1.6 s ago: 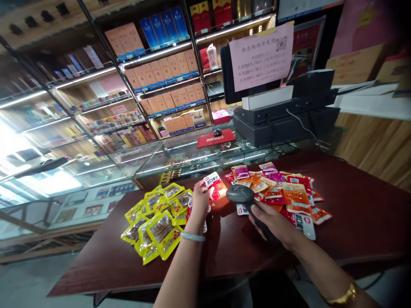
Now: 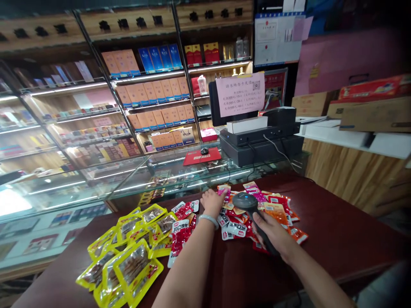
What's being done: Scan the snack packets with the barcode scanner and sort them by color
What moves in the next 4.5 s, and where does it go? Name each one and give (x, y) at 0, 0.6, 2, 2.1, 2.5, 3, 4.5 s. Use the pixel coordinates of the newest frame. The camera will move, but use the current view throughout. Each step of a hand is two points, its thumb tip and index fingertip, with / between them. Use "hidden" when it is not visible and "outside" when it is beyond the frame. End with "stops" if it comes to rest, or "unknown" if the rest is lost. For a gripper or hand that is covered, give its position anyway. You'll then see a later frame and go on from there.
black barcode scanner: (253, 212) (240, 202) (242, 215) (244, 214) (249, 210) (252, 209) (245, 207)
magenta snack packet: (224, 192) (216, 197) (184, 210) stops
orange snack packet: hidden hidden (211, 196) (196, 197) (176, 204) (176, 204) hidden
orange snack packet: hidden hidden (225, 191) (225, 191) (225, 191) (224, 193) (179, 202)
left hand: (226, 192)/(213, 194) (218, 206)/(208, 199) (199, 198)/(198, 201) (189, 198)/(186, 199) (228, 192)/(216, 194) (217, 194)/(214, 196) (216, 209)/(209, 203)
right hand: (252, 211)/(255, 224) (238, 201)/(242, 212) (243, 214)/(245, 225) (245, 213)/(248, 224) (250, 208)/(251, 219) (252, 208)/(253, 218) (246, 207)/(247, 219)

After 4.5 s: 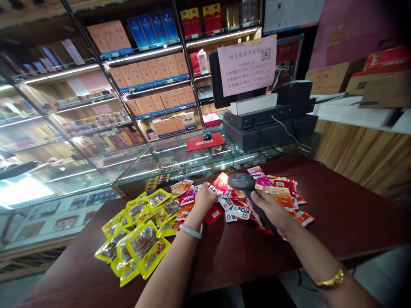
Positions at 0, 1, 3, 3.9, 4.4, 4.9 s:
black barcode scanner: (249, 192) (266, 202) (262, 210) (281, 215) (268, 215) (272, 220)
red and white snack packet: (220, 186) (189, 200) hidden hidden hidden hidden
red and white snack packet: (229, 199) (238, 195) (183, 205) hidden hidden hidden
red and white snack packet: hidden (243, 211) hidden (190, 212) hidden hidden
red and white snack packet: hidden hidden (249, 214) (235, 201) (205, 207) (189, 213)
left hand: (219, 193)/(212, 188) (233, 193)/(225, 194) unknown
right hand: (250, 192)/(252, 203) (268, 204)/(270, 217) (266, 215)/(264, 224) (285, 219)/(283, 228) (271, 220)/(269, 229) (276, 224)/(275, 232)

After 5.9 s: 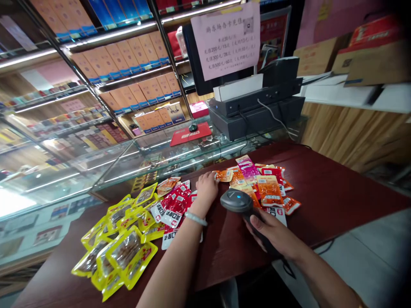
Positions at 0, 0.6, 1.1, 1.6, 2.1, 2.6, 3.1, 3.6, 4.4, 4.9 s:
black barcode scanner: (245, 210) (251, 203) (272, 208) (288, 222) (264, 216) (266, 214) (275, 203) (252, 207) (276, 207) (266, 211)
orange snack packet: (223, 175) (219, 185) (201, 200) (191, 206) (191, 206) hidden hidden hidden hidden hidden
orange snack packet: hidden hidden (240, 193) (246, 196) (228, 207) (191, 213) stops
orange snack packet: hidden hidden hidden (236, 175) (236, 175) (236, 175) (237, 176) (221, 177) (179, 193) (179, 193)
red and white snack packet: hidden hidden hidden hidden hidden hidden hidden hidden (240, 190) (224, 199)
left hand: (217, 180)/(216, 173) (219, 192)/(210, 183) (208, 198)/(199, 193) (249, 206)/(236, 202) (227, 212)/(218, 210) (234, 204)/(226, 197) (237, 181)/(226, 179) (216, 184)/(212, 183) (243, 197)/(231, 187) (223, 207)/(213, 198)
right hand: (249, 216)/(246, 222) (253, 209)/(250, 216) (279, 217)/(273, 222) (295, 231)/(288, 236) (268, 225)/(263, 231) (270, 220)/(268, 230) (279, 210)/(276, 219) (254, 212)/(255, 221) (282, 215)/(279, 223) (271, 218)/(269, 224)

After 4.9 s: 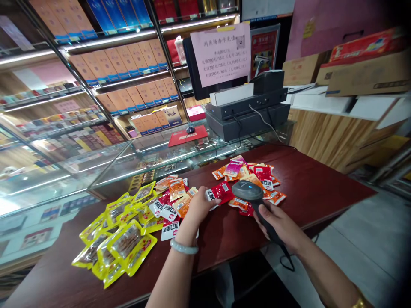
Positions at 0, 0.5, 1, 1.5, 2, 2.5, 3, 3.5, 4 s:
black barcode scanner: (254, 200) (254, 199) (264, 199) (252, 203) (253, 202) (276, 203) (258, 214) (246, 211) (273, 204)
red and white snack packet: (219, 193) (190, 195) (187, 199) stops
orange snack packet: (239, 204) (239, 204) (239, 196) (225, 201) (196, 190) (206, 181) stops
red and white snack packet: hidden hidden hidden (249, 207) (249, 207) (249, 207) (228, 200) (200, 190) (207, 186)
left hand: (218, 201)/(209, 193) (189, 193)/(176, 186) (239, 201)/(227, 196) (220, 205)/(215, 207) (189, 198)/(184, 196) (253, 210)/(246, 195) (215, 196)/(215, 198) (186, 190)/(185, 190) (243, 182)/(231, 185)
right hand: (257, 205)/(257, 212) (256, 204)/(256, 212) (268, 203)/(266, 210) (256, 206)/(255, 213) (257, 207)/(255, 213) (281, 208)/(277, 215) (262, 220)/(261, 230) (251, 219)/(247, 224) (278, 210)/(274, 219)

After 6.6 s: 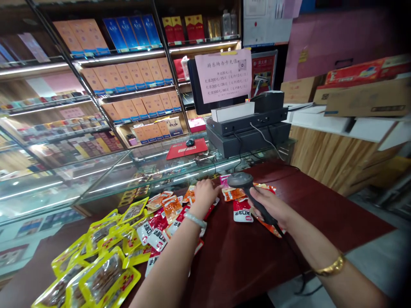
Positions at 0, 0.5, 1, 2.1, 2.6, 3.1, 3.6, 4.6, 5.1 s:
black barcode scanner: (249, 189) (257, 189) (245, 198) (259, 201) (272, 203) (274, 196) (267, 203) (257, 226) (272, 216)
magenta snack packet: (225, 181) (229, 177) hidden (195, 190) stops
orange snack packet: (232, 193) (232, 193) (232, 193) (225, 197) (199, 201) stops
orange snack packet: hidden hidden hidden hidden (240, 187) (242, 187) (217, 199) (203, 212) (203, 212)
red and white snack packet: (242, 210) (242, 210) (242, 210) (242, 210) (242, 210) (242, 210) (242, 210) (231, 221) (186, 224)
left hand: (216, 188)/(207, 186) (226, 186)/(220, 184) unknown
right hand: (250, 187)/(252, 198) (258, 187)/(262, 200) (247, 197)/(250, 208) (262, 202)/(264, 215) (276, 205)/(278, 218) (276, 197)/(277, 209) (271, 205)/(272, 217) (264, 231)/(266, 243) (279, 221)/(276, 230)

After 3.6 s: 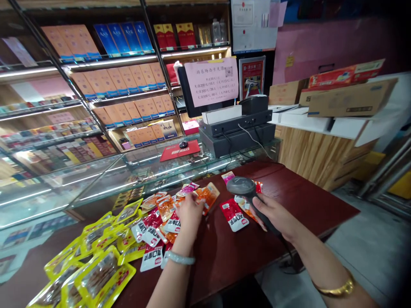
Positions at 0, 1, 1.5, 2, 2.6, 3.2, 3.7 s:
black barcode scanner: (249, 194) (240, 215) (254, 206) (261, 205) (248, 206) (264, 229) (280, 224)
orange snack packet: (207, 196) (195, 209) (195, 209) (195, 209) (195, 209) hidden hidden
red and white snack packet: (234, 215) (220, 214) (177, 220) stops
magenta snack packet: (228, 178) (228, 178) (228, 178) (230, 173) (222, 204) (194, 213) (194, 213)
left hand: (203, 198)/(196, 196) (223, 218)/(208, 202) (228, 186)/(218, 181) (234, 182)/(222, 178) (219, 215)/(214, 205) (229, 217)/(222, 205) (252, 200)/(240, 197)
right hand: (251, 196)/(253, 207) (245, 218)/(248, 230) (259, 210)/(258, 219) (266, 208)/(265, 219) (251, 209)/(252, 220) (268, 235)/(267, 245) (287, 232)/(283, 240)

